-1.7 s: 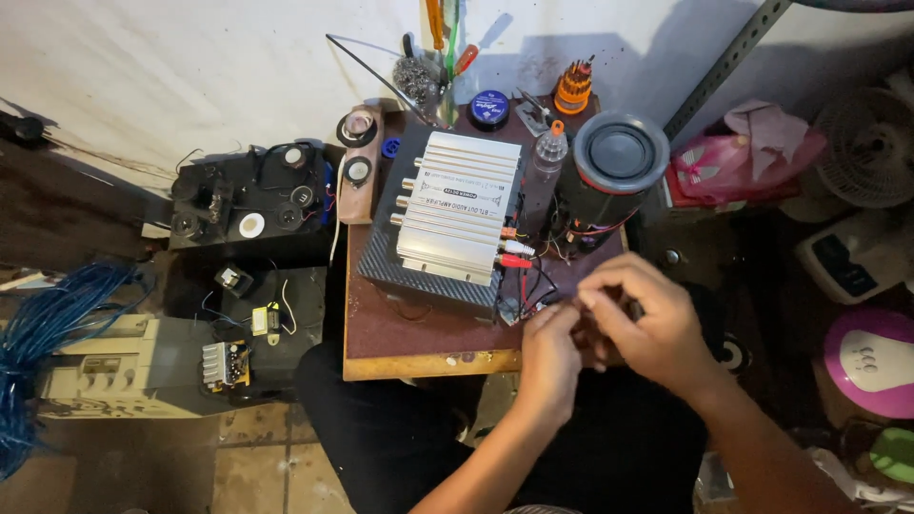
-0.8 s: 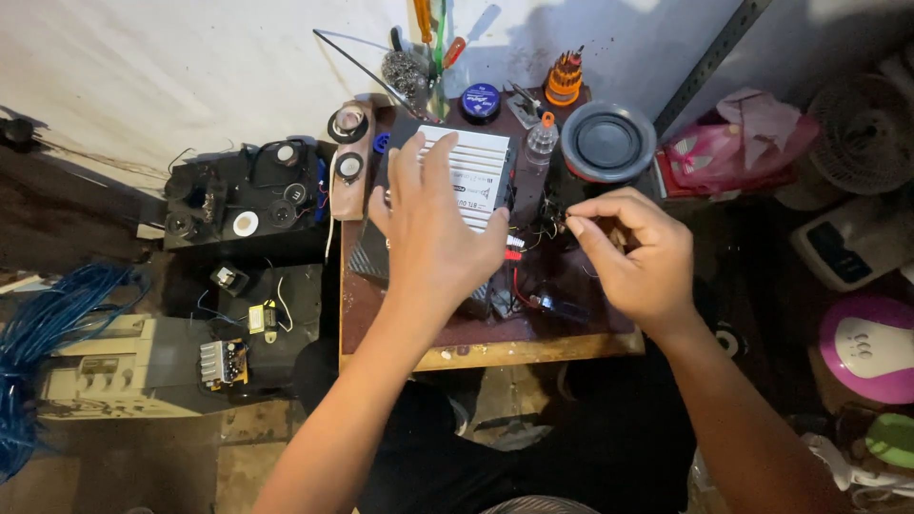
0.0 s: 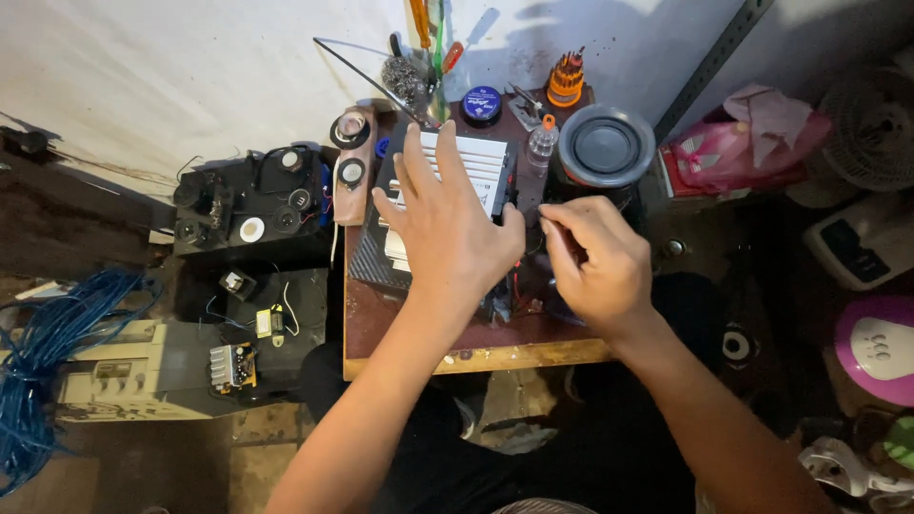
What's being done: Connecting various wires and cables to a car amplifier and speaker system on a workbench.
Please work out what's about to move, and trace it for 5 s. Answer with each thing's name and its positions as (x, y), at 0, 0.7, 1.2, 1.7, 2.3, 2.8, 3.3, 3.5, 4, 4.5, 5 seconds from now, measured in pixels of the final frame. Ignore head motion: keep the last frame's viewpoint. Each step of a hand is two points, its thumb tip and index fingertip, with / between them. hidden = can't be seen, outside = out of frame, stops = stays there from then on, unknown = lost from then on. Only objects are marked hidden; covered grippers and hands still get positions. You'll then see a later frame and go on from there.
thin speaker wire: (540, 214) (532, 212) (532, 212) (528, 212) (527, 211) (525, 207) (523, 207) (522, 206) (519, 202) (543, 214) (586, 274)
left hand: (504, 221)/(445, 128) (504, 220)/(444, 127) (502, 218)/(442, 123) (502, 219)/(443, 121) (503, 218)/(442, 120) (501, 222)/(444, 121) (502, 221)/(445, 121) (502, 220)/(445, 121) (503, 224)/(444, 123) (507, 227)/(447, 129) (465, 241)/(462, 204)
right hand: (551, 215)/(543, 208) (546, 210)/(534, 203) (549, 212)/(536, 208) (548, 210)/(528, 205) (545, 209)/(528, 203) (549, 208)/(526, 201) (539, 214)/(525, 204) (532, 210)/(521, 201) (532, 210)/(522, 199) (556, 217)/(545, 205) (596, 279)/(593, 273)

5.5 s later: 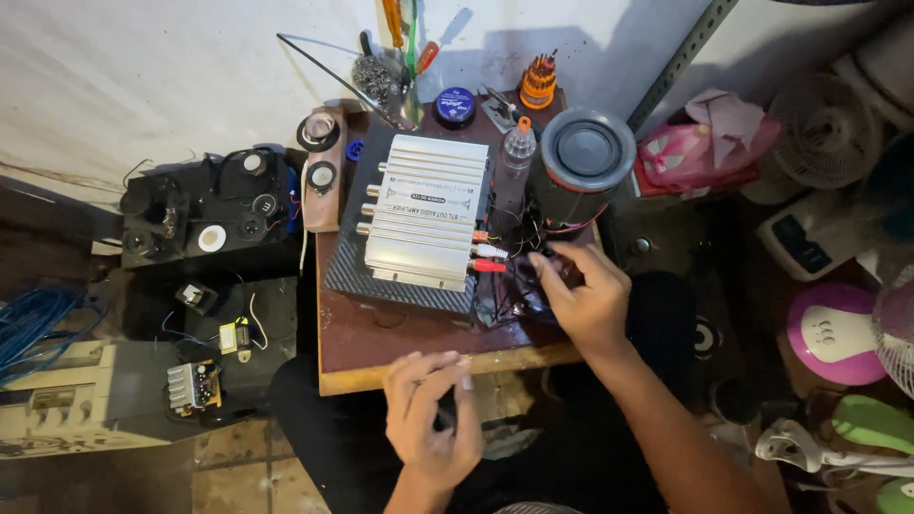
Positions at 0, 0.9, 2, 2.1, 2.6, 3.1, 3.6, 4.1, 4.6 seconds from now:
thin speaker wire: (540, 246) (536, 264) (536, 249) (538, 248) (541, 248) (540, 246) (542, 260) (540, 265) (553, 261)
left hand: (461, 375)/(465, 367) (537, 277)/(559, 293) (527, 252)/(528, 252) (515, 260)/(526, 273) (536, 253)/(532, 239) (541, 272)/(538, 248) (546, 270)/(548, 266) (548, 266)/(554, 270) (546, 279)/(556, 270)
right hand: (534, 258)/(550, 248) (548, 277)/(550, 268) (551, 253)/(549, 245) (553, 251)/(551, 244) (553, 253)/(551, 246) (551, 255)/(547, 246) (544, 272)/(545, 262) (551, 274)/(547, 267) (571, 268)/(567, 267)

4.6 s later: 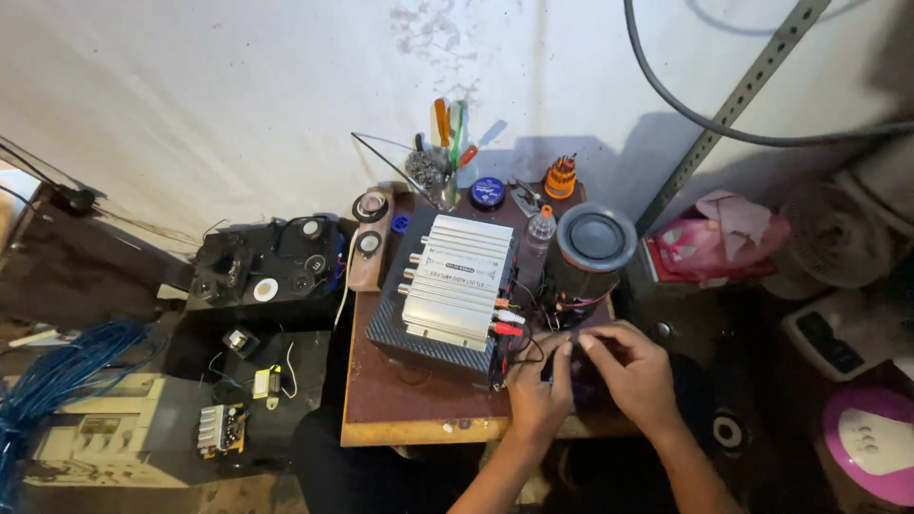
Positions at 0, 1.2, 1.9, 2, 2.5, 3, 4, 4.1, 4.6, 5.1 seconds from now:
left hand: (562, 345)/(572, 337) (571, 334)/(574, 323) (573, 332)/(578, 325) (573, 332)/(578, 325) (574, 331)/(578, 328) (572, 332)/(579, 331) (578, 337)/(581, 333) (579, 335)/(581, 331) (573, 338)/(577, 334) (573, 339)/(579, 336)
right hand: (586, 338)/(583, 337) (590, 338)/(595, 327) (588, 333)/(594, 325) (586, 335)/(593, 327) (584, 327)/(582, 322) (594, 325)/(591, 319) (586, 335)/(591, 335) (590, 334)/(596, 334) (600, 330)/(593, 332) (586, 337)/(590, 339)

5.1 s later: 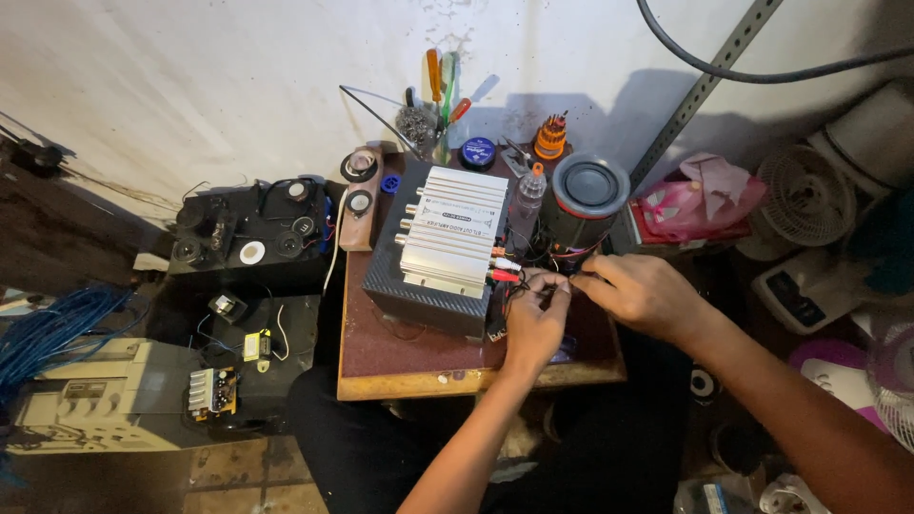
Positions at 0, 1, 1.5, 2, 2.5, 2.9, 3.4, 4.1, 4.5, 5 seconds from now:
left hand: (565, 286)/(570, 283) (561, 295)/(566, 292) (557, 288)/(562, 284) (564, 292)/(566, 291) (552, 284)/(557, 310) (560, 283)/(569, 284) (564, 289)/(568, 285) (566, 281)/(566, 279) (567, 278)/(569, 276) (576, 282)/(578, 280)
right hand: (578, 281)/(581, 283) (590, 297)/(575, 285) (595, 280)/(597, 281) (590, 289)/(577, 283) (588, 290)/(584, 272) (592, 286)/(588, 273) (581, 287)/(574, 279) (592, 282)/(585, 269) (582, 278)/(579, 276) (582, 276)/(601, 292)

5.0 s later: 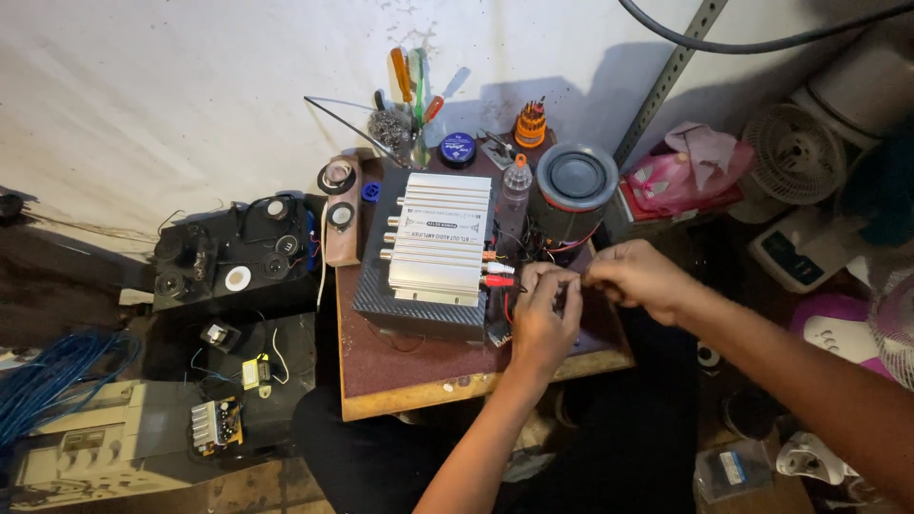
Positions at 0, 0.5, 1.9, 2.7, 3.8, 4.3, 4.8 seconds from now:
thin speaker wire: (580, 278) (568, 275) (565, 282) (570, 294) (568, 287) (580, 288) (567, 292)
blue lighter: (570, 341) (570, 341) (570, 341) (570, 341) (553, 325) (602, 303) (609, 289)
left hand: (573, 280)/(574, 278) (564, 280)/(564, 278) (570, 296)/(558, 268) (558, 294)/(554, 289) (565, 289)/(567, 282) (576, 292)/(562, 266) (567, 294)/(563, 276)
right hand: (578, 271)/(599, 286) (580, 280)/(578, 273) (585, 283)/(586, 285) (588, 292)/(579, 286) (544, 325)/(548, 306) (602, 314)/(608, 293) (568, 290)/(573, 284)

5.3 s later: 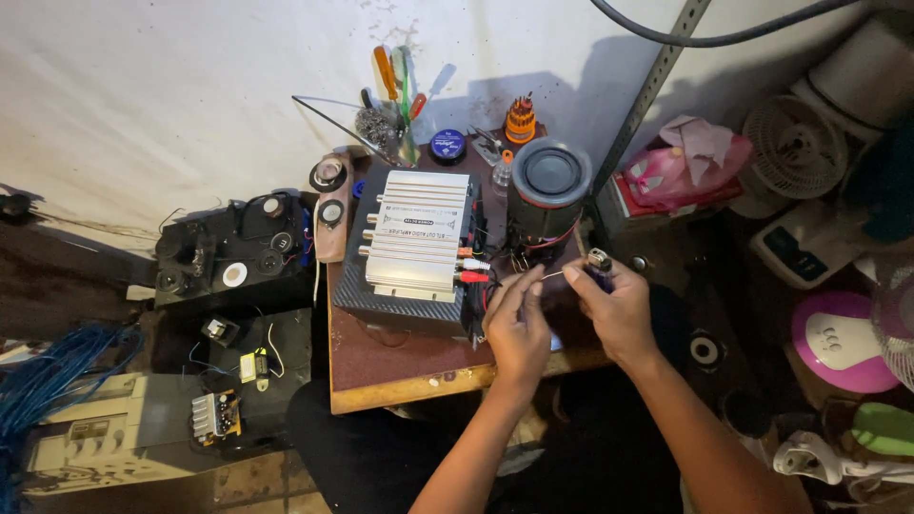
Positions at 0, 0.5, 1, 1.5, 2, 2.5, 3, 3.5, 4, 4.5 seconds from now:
blue lighter: (600, 270) (594, 268) (591, 296) (577, 294) (576, 294) (603, 291) (584, 297) (631, 263) (577, 298) hidden
left hand: (534, 282)/(545, 268) (550, 282)/(553, 274) (547, 280)/(551, 275) (549, 279)/(551, 276) (549, 279)/(552, 275) (549, 278)/(552, 274) (555, 281)/(557, 280) (544, 281)/(547, 280) stops
right hand: (569, 269)/(568, 273) (577, 269)/(568, 274) (586, 262)/(573, 304) (568, 265)/(561, 299) (570, 261)/(562, 304) (570, 278)/(573, 258) (559, 278)/(559, 277) (621, 248)/(622, 252) (581, 311)/(581, 294) (567, 297)/(570, 295)

